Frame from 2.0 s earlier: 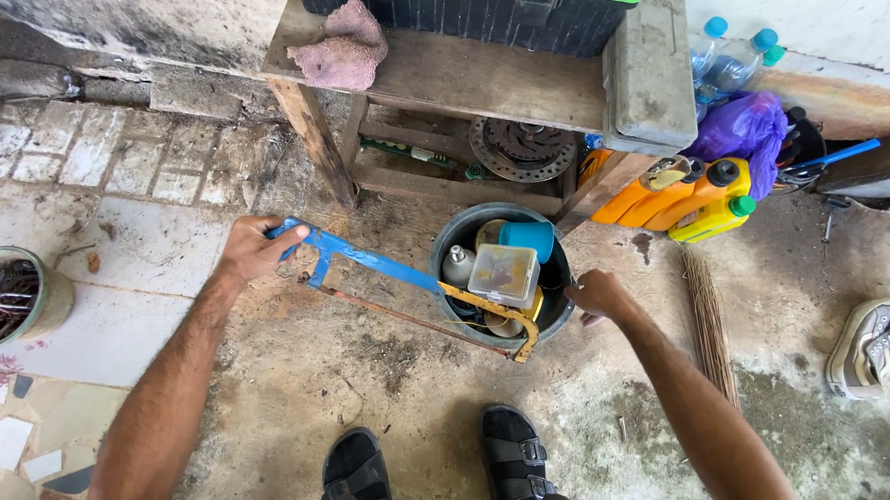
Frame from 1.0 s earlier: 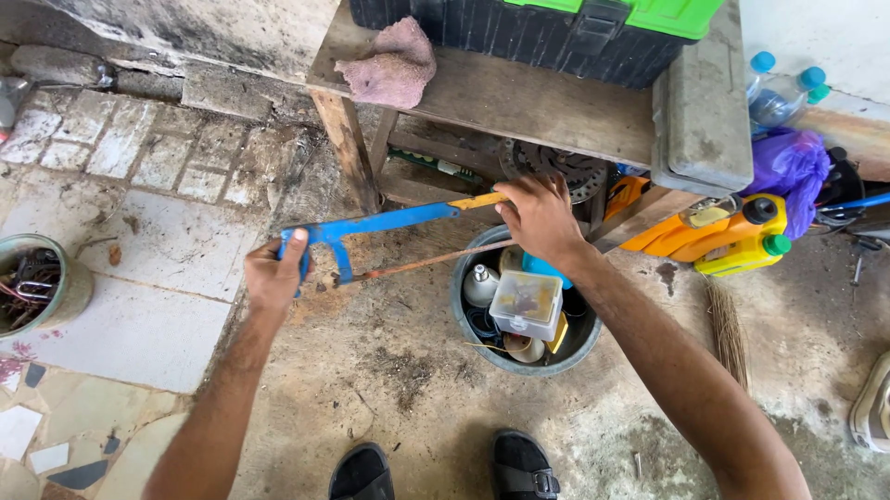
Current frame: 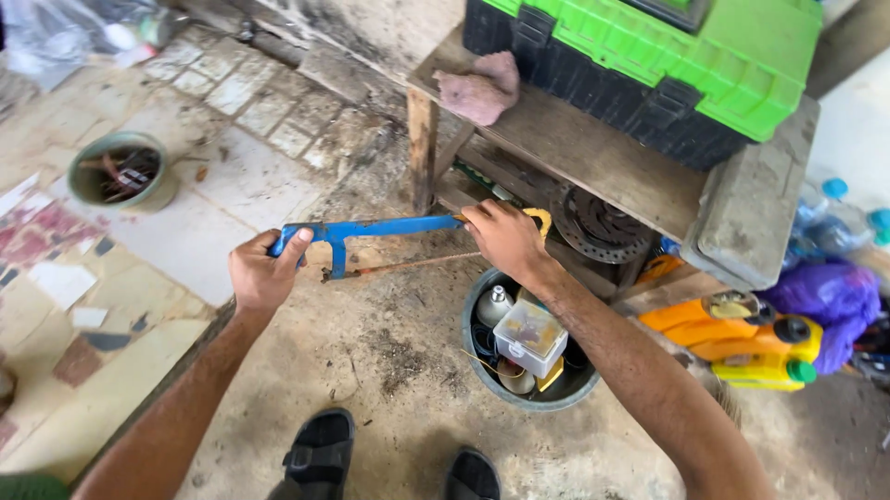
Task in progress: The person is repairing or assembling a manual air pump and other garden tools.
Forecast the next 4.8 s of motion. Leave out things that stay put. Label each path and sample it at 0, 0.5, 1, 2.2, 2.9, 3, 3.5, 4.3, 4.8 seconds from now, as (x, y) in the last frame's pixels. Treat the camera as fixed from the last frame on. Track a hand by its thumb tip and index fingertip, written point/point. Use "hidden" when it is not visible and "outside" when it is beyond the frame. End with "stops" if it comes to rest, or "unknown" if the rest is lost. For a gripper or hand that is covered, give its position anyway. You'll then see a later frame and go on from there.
blue and yellow hacksaw: (414, 231) (330, 211) (267, 175) (333, 86) (405, 121) (411, 124) (420, 132) (449, 126) (491, 149)
left hand: (306, 232)/(302, 252) (217, 207)/(203, 231) (169, 160)/(157, 180) (290, 84)/(285, 94) (348, 98)/(348, 102) (352, 104)/(347, 106) (353, 117)/(356, 106) (401, 127)/(406, 123) (446, 148)/(454, 139)
right hand: (467, 225)/(466, 209) (400, 207)/(399, 195) (345, 186)/(346, 182) (332, 118)/(328, 80) (391, 129)/(395, 122) (393, 127)/(398, 123) (396, 128)/(405, 123) (442, 137)/(454, 133) (483, 165)/(495, 158)

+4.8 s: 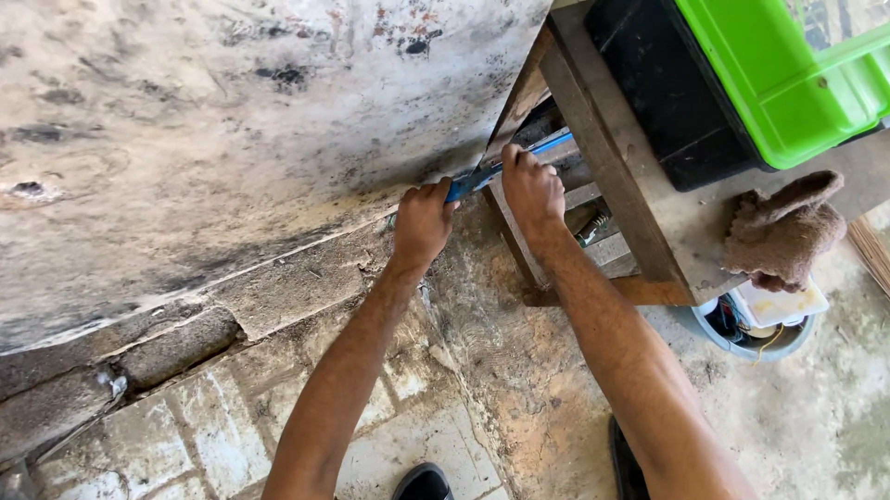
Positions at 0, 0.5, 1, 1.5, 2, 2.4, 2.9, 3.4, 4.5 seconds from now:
blue and yellow hacksaw: (537, 150) (536, 143) (518, 138) (515, 137) (515, 135) (516, 136) (515, 126) (515, 126) hidden
left hand: (455, 197)/(450, 180) (482, 182)/(473, 165) (477, 179)/(470, 163) (475, 180)/(471, 161) (473, 184)/(469, 166) (466, 195)/(462, 176) (452, 204)/(452, 194) (478, 291)/(475, 287) (697, 314)/(663, 279)
right hand: (519, 171)/(525, 152) (528, 152)/(546, 128) (477, 169)/(504, 155) (486, 159)/(508, 146) (489, 156)/(508, 144) (493, 154)/(518, 141) (476, 183)/(495, 158) (515, 318)/(500, 302) (814, 304)/(806, 294)

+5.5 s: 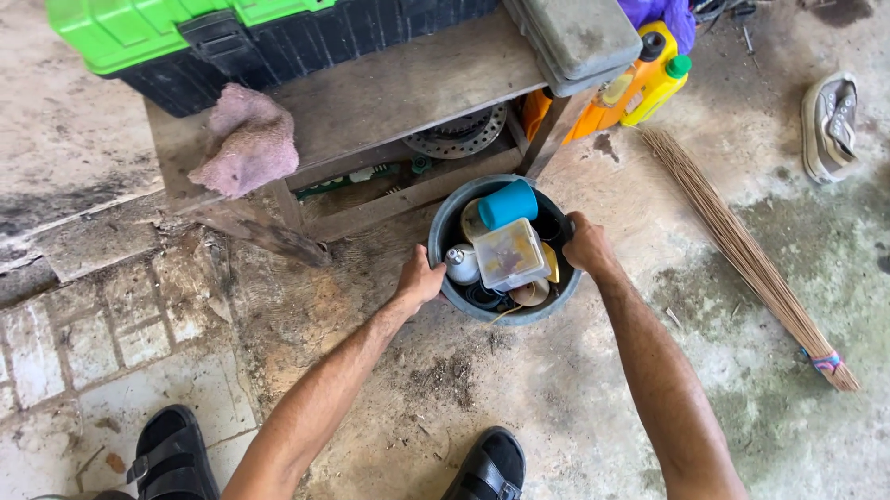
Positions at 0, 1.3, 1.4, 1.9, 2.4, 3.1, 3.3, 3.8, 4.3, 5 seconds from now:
grey plastic basin of odds and ends: (505, 250) (359, 193) (353, 188) (333, 192) (327, 184) (294, 182) stops
left hand: (443, 265)/(423, 248) (315, 234)/(308, 238) (315, 229)/(305, 233) (315, 219)/(307, 229) (312, 207)/(305, 217) (396, 261)/(400, 240) (419, 246)/(422, 226) (578, 259)/(557, 249) (720, 282)/(734, 250) outside
right hand: (572, 244)/(569, 218) (424, 140)/(421, 120) (423, 144)/(419, 125) (387, 169)/(390, 163) (390, 162)/(395, 153) (469, 224)/(449, 204) (511, 236)/(500, 214) (667, 276)/(641, 249) (770, 326)/(793, 269) outside

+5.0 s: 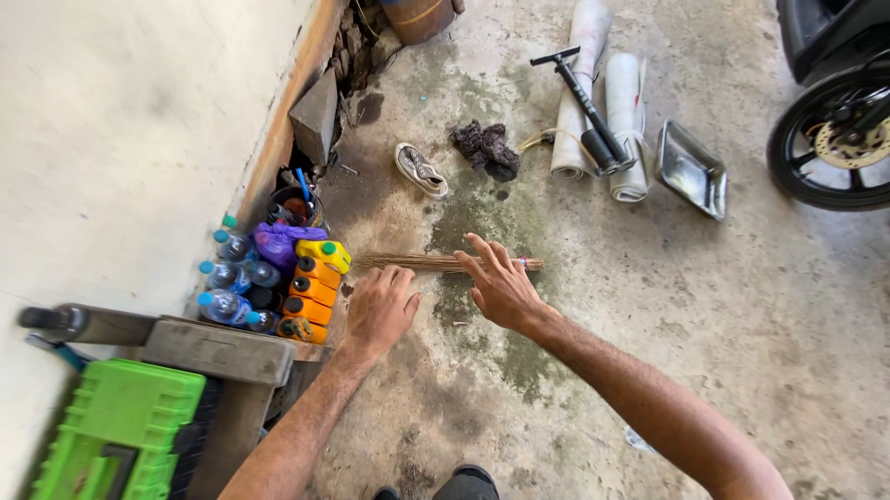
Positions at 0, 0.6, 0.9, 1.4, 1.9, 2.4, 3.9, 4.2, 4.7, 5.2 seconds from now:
black Viper air pump with hose: (587, 111) (587, 111) (587, 111) (587, 111) (587, 111) (587, 111) (587, 111) (587, 111) (587, 111) (568, 99)
left hand: (420, 296)/(408, 273) (466, 232)/(442, 182) (527, 153)/(494, 101) (580, 54)/(545, 26) (590, 5)/outside outside outside outside (554, 54)/(540, 66) (532, 88)/(520, 105)
right hand: (476, 294)/(460, 254) (629, 227)/(624, 137) (738, 157)/(762, 36) (769, 74)/outside (712, 26)/outside outside outside outside (618, 30)/(610, 11) (583, 69)/(583, 51)

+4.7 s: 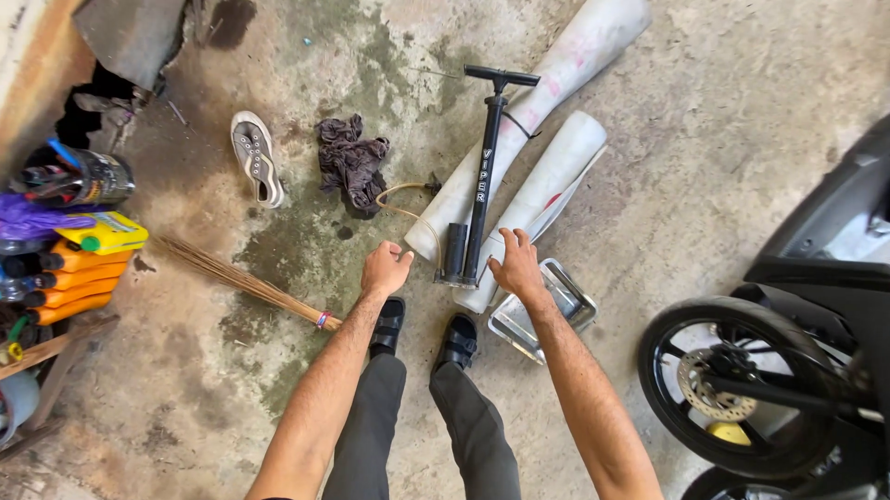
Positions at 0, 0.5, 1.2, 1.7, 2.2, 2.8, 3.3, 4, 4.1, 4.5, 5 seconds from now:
black Viper air pump with hose: (484, 174) (502, 175) (509, 174) (512, 163) (519, 132) (505, 116) (471, 126) (297, 246) (264, 273) (130, 395) outside
left hand: (411, 255)/(397, 250) (417, 218)/(403, 219) (433, 198)/(435, 193) (446, 191)/(446, 179) (485, 180)/(474, 160) (579, 246)/(517, 194) (544, 374)/(449, 294) outside outside outside outside
right hand: (490, 263)/(502, 228) (481, 222)/(497, 195) (484, 217)/(503, 200) (487, 216)/(508, 193) (500, 232)/(527, 188) (508, 320)/(543, 246) (491, 400)/(512, 306) outside outside outside outside

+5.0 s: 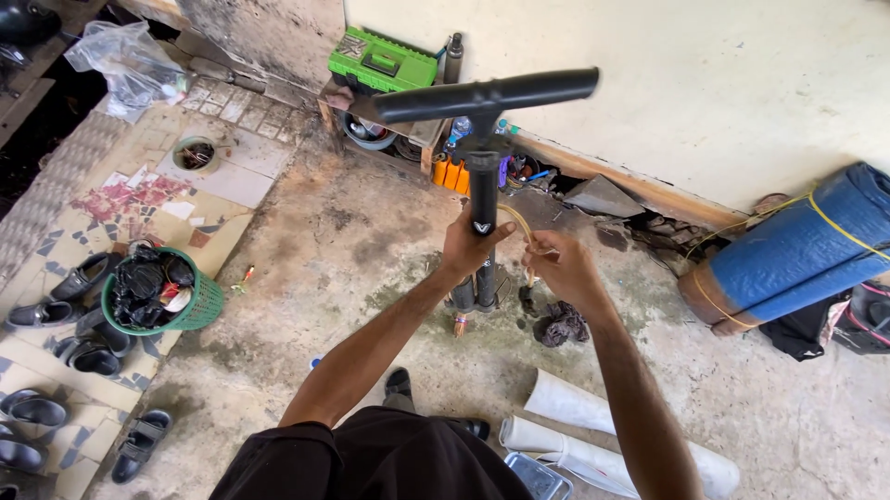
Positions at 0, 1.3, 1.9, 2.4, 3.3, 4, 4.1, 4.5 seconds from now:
black Viper air pump with hose: (483, 208) (325, 90) (297, 59) (250, 37) (200, 1) (229, 9) (236, 14) (278, 62)
left hand: (514, 229)/(495, 210) (358, 90)/(342, 96) (331, 54)/(314, 66) (285, 38)/(275, 56) outside/(220, 15) (252, 7)/(244, 21) (258, 14)/(250, 26) (293, 64)/(286, 71)
right hand: (528, 255)/(527, 242) (372, 117)/(366, 105) (347, 73)/(340, 66) (298, 45)/(295, 40) (241, 9)/(243, 5) (253, 4)/(259, 5) (257, 8)/(265, 10) (295, 60)/(300, 60)

